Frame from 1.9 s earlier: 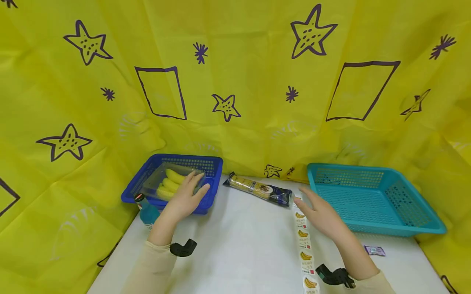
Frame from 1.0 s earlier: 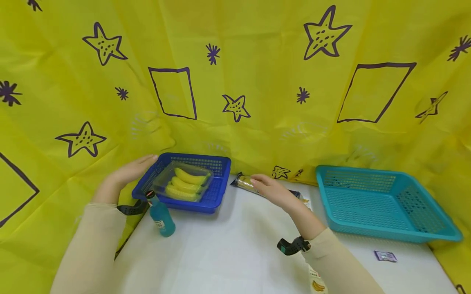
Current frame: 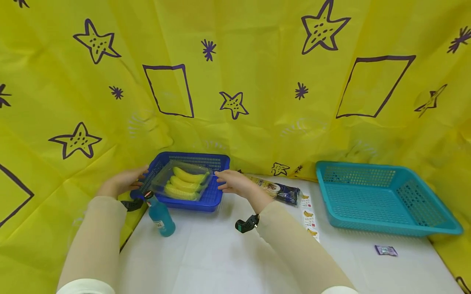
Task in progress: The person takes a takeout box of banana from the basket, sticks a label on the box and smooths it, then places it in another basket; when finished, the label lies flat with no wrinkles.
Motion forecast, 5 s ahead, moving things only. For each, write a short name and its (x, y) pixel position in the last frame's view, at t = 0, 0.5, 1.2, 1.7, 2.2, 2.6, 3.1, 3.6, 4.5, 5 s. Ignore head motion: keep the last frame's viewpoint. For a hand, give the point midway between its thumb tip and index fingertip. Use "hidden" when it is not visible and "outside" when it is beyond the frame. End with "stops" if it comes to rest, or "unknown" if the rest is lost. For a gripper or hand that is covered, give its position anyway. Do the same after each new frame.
clear plastic box of bananas: (183, 181) (184, 182) (184, 183) (186, 183) (185, 182) (185, 181) (182, 171) (179, 161) (207, 161) (242, 176)
left hand: (151, 169) (156, 174) (157, 178) (160, 181) (160, 179) (159, 177) (151, 165) (143, 155) (171, 164) (206, 181)
right hand: (220, 173) (211, 175) (212, 176) (211, 177) (208, 178) (205, 175) (204, 169) (203, 159) (242, 157) (278, 173)

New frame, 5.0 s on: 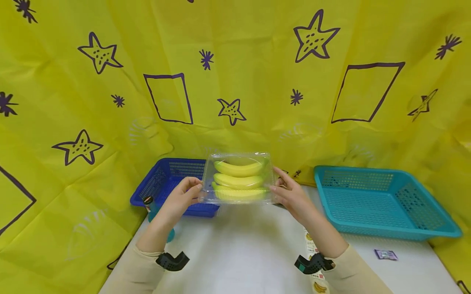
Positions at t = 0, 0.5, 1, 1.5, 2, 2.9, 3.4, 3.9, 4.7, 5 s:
clear plastic box of bananas: (238, 179) (262, 195) (271, 207) (270, 213) (267, 216) (265, 218) stops
left hand: (205, 186) (228, 197) (238, 201) (240, 205) (239, 206) stops
right hand: (275, 176) (300, 195) (310, 207) (307, 214) (303, 217) (300, 221) (299, 221) (298, 221) (312, 225) (314, 226)

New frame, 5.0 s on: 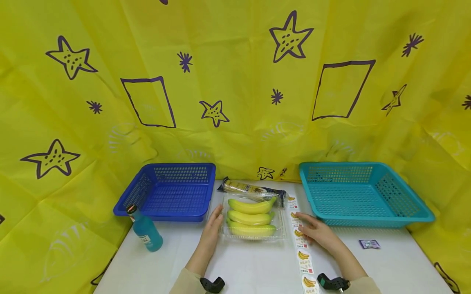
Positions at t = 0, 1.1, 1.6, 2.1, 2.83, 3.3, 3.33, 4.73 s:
left hand: (224, 210) (292, 245) (302, 270) (302, 277) (300, 275) unknown

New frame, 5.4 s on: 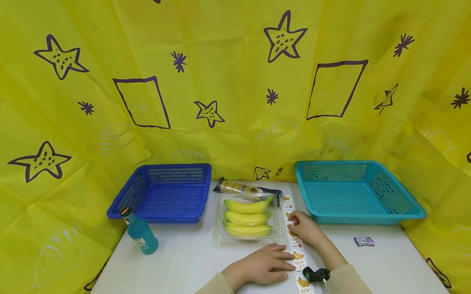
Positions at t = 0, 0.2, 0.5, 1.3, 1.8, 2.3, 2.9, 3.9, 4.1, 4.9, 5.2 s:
white banana label sticker: (289, 218) (289, 218) (289, 218) (289, 218) (289, 218) (289, 218) (289, 218) (289, 218) (289, 216) (285, 206) (284, 204)
right hand: (293, 225) (293, 224) (292, 224) (294, 224) (293, 224) (293, 223) (293, 223) (297, 217) (297, 214) (292, 203) (292, 202)

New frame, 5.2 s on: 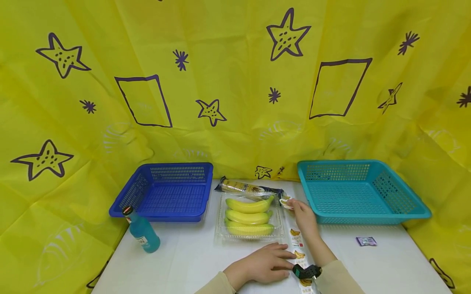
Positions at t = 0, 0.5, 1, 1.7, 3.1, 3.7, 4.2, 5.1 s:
white banana label sticker: (286, 203) (284, 205) (284, 203) (288, 196) (283, 195) (263, 197) (248, 206) (249, 208)
right hand: (294, 202) (291, 203) (290, 200) (296, 193) (288, 191) (267, 195) (252, 203) (251, 208)

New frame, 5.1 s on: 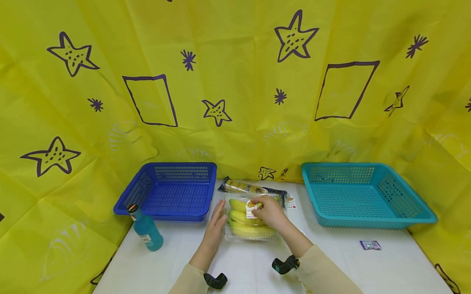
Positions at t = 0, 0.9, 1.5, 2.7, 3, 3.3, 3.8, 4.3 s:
right hand: (254, 208) (253, 210) (252, 208) (255, 208) (256, 203) (267, 196) (288, 197) (285, 205)

